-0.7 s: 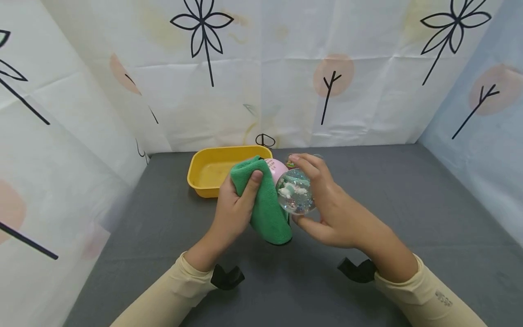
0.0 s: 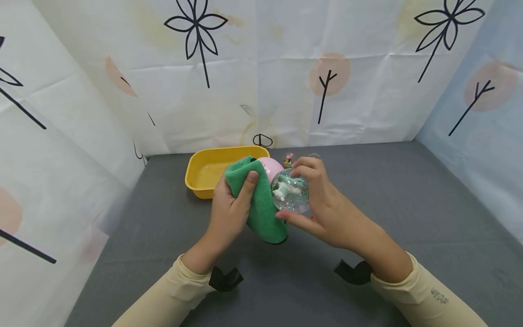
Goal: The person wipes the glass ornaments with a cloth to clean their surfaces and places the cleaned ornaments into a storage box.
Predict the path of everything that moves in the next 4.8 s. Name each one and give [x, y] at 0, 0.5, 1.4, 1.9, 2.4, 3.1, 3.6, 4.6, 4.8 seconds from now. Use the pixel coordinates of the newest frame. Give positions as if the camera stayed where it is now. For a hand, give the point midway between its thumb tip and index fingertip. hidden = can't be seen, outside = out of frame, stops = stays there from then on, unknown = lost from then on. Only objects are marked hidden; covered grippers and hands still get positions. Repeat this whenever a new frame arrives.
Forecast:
green cleaning cloth: [260, 201] [257, 199] [250, 195] [229, 181] [215, 194] [209, 202] [202, 198] [208, 201] [210, 201]
large snow globe with pale pink base: [285, 186] [286, 186] [294, 186] [298, 188] [296, 166] [262, 156] [249, 157] [253, 162] [253, 162]
left hand: [252, 170] [251, 169] [241, 172] [213, 156] [196, 171] [190, 181] [184, 173] [192, 175] [194, 175]
right hand: [285, 195] [286, 201] [291, 196] [299, 189] [294, 164] [251, 148] [236, 148] [258, 148] [275, 147]

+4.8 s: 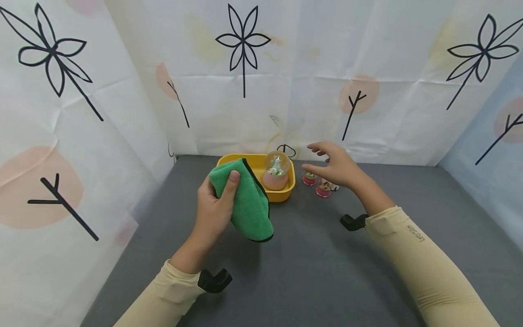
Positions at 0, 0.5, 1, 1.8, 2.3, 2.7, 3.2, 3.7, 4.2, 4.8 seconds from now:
green cleaning cloth: [246, 199] [255, 202] [275, 199] [280, 201] stops
left hand: [234, 174] [244, 176] [263, 174] [271, 178] stops
right hand: [304, 157] [329, 172] [336, 181] [335, 186] [334, 187] [333, 187] [332, 187] [329, 190] [324, 193] [326, 196]

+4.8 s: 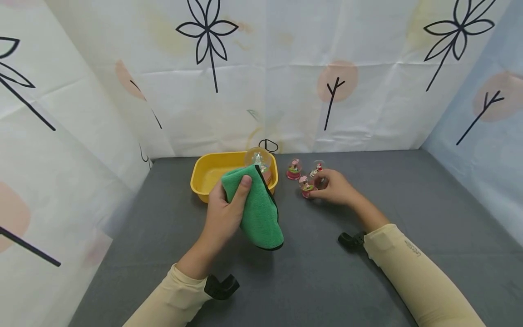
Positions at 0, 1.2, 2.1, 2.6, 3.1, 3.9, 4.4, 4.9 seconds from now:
green cleaning cloth: [257, 206] [261, 212] [254, 219] [252, 218] [254, 216] [253, 219] stops
small snow globe with bright pink base: [307, 186] [280, 189] [269, 189] [265, 190] [263, 189] [267, 192] [267, 194] [267, 197]
right hand: [310, 191] [286, 193] [273, 193] [273, 198] [271, 193] [276, 196] [274, 204] [275, 205]

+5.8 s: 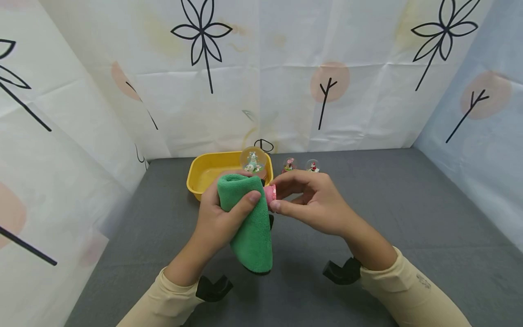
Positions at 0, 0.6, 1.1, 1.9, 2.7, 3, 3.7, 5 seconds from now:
small snow globe with bright pink base: [266, 193] [261, 196] [264, 197] [268, 196] [291, 182] [289, 183] [291, 180] [280, 196]
left hand: [253, 185] [247, 182] [249, 184] [252, 185] [239, 176] stops
right hand: [271, 199] [268, 204] [271, 201] [276, 200] [289, 166] [282, 173] [278, 177] [278, 194]

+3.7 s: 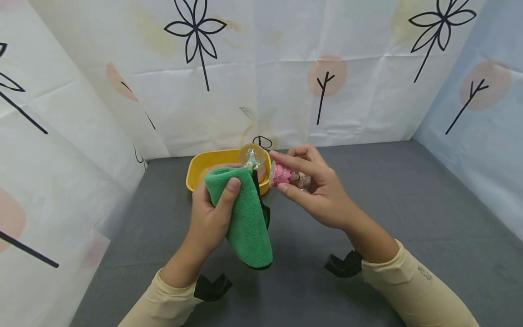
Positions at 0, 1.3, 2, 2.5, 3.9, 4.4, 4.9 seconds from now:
small snow globe with bright pink base: [288, 176] [277, 193] [271, 191] [268, 194] [266, 201] [264, 201] [262, 200]
left hand: [237, 174] [235, 174] [243, 179] [245, 177] [248, 182] [246, 180] [241, 178]
right hand: [275, 173] [275, 190] [270, 195] [271, 198] [268, 206] [264, 206] [261, 201]

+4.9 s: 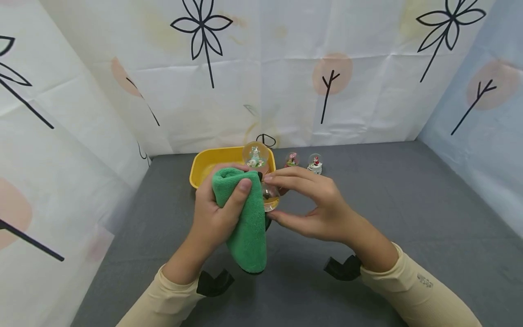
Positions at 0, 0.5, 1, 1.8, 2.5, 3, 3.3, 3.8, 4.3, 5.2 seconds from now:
left hand: [247, 176] [244, 175] [248, 178] [250, 176] [250, 175] [238, 172] [237, 174] [245, 179] [246, 177] [241, 174]

